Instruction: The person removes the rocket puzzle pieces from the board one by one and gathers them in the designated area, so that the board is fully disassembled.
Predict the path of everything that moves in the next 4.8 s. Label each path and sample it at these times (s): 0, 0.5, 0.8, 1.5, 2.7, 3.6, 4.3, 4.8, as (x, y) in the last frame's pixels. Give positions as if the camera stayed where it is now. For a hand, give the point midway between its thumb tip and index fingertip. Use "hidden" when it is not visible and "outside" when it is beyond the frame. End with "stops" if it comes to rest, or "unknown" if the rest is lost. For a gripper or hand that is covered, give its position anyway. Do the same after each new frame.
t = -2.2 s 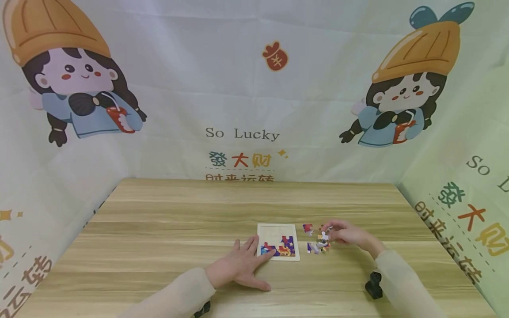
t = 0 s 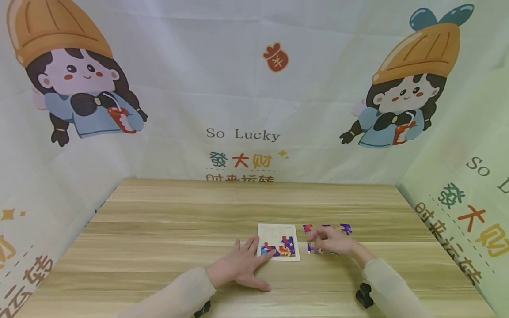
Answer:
purple and red edge puzzle piece: (288, 241) (288, 241) (288, 241) (288, 241) (289, 238) (312, 235) (337, 237) (349, 243)
right hand: (302, 237) (288, 234) (283, 234) (278, 236) (281, 230) (304, 228) (327, 230) (339, 235)

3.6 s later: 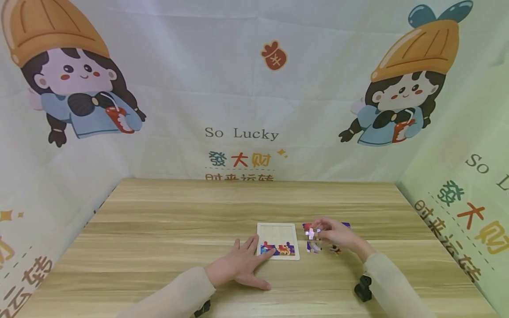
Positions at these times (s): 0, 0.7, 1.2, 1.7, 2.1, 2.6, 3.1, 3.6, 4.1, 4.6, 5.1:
purple and red edge puzzle piece: (312, 234) (337, 236) (349, 242) (351, 244) stops
right hand: (304, 226) (327, 228) (338, 234) (340, 236) (342, 237) (335, 231) (311, 227) (291, 224) (279, 224) (269, 227) (262, 230)

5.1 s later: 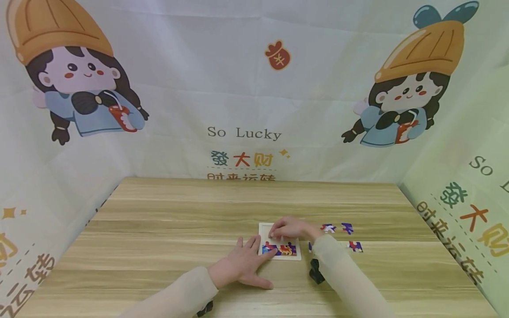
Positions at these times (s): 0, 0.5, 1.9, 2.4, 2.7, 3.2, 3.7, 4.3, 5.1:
blue and red corner puzzle piece: (268, 248) (268, 248) (268, 248) (268, 247) (268, 247) (272, 237) (291, 236) (308, 250) (319, 268)
right hand: (264, 230) (262, 232) (261, 236) (261, 235) (261, 234) (266, 224) (282, 223) (297, 236) (307, 252)

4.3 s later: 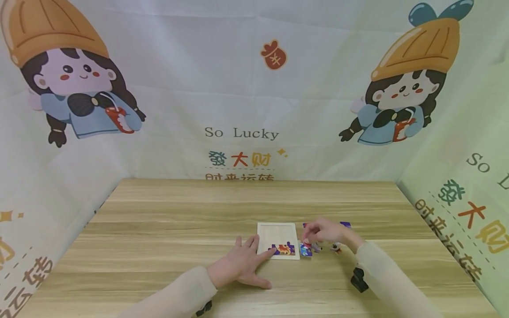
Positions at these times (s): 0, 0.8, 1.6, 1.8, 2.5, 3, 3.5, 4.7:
blue and red corner puzzle piece: (306, 249) (318, 268) stops
right hand: (295, 235) (306, 251) (299, 242) (293, 241) (283, 241) (281, 240) (276, 240) (274, 244)

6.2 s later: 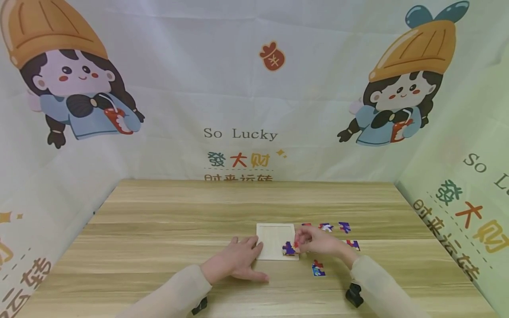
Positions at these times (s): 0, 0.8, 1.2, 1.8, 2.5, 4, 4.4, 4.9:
purple puzzle piece with red-orange flame: (290, 248) (323, 253) (338, 263) (341, 266) stops
right hand: (288, 240) (318, 245) (331, 252) (333, 252) (306, 238) (278, 243) stops

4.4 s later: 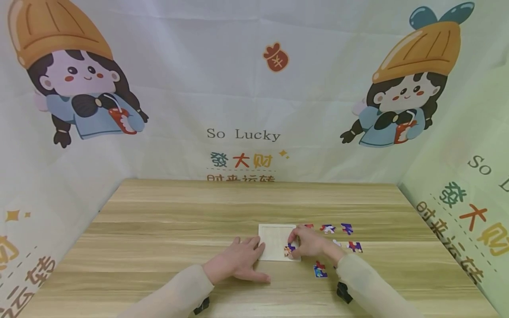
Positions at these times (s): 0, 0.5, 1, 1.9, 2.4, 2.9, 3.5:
orange and purple corner puzzle piece: (289, 251) (290, 252) (290, 252) (307, 250) (330, 252) (352, 259) (363, 264)
right hand: (281, 244) (281, 246) (281, 245) (298, 239) (319, 242) (340, 248) (350, 254)

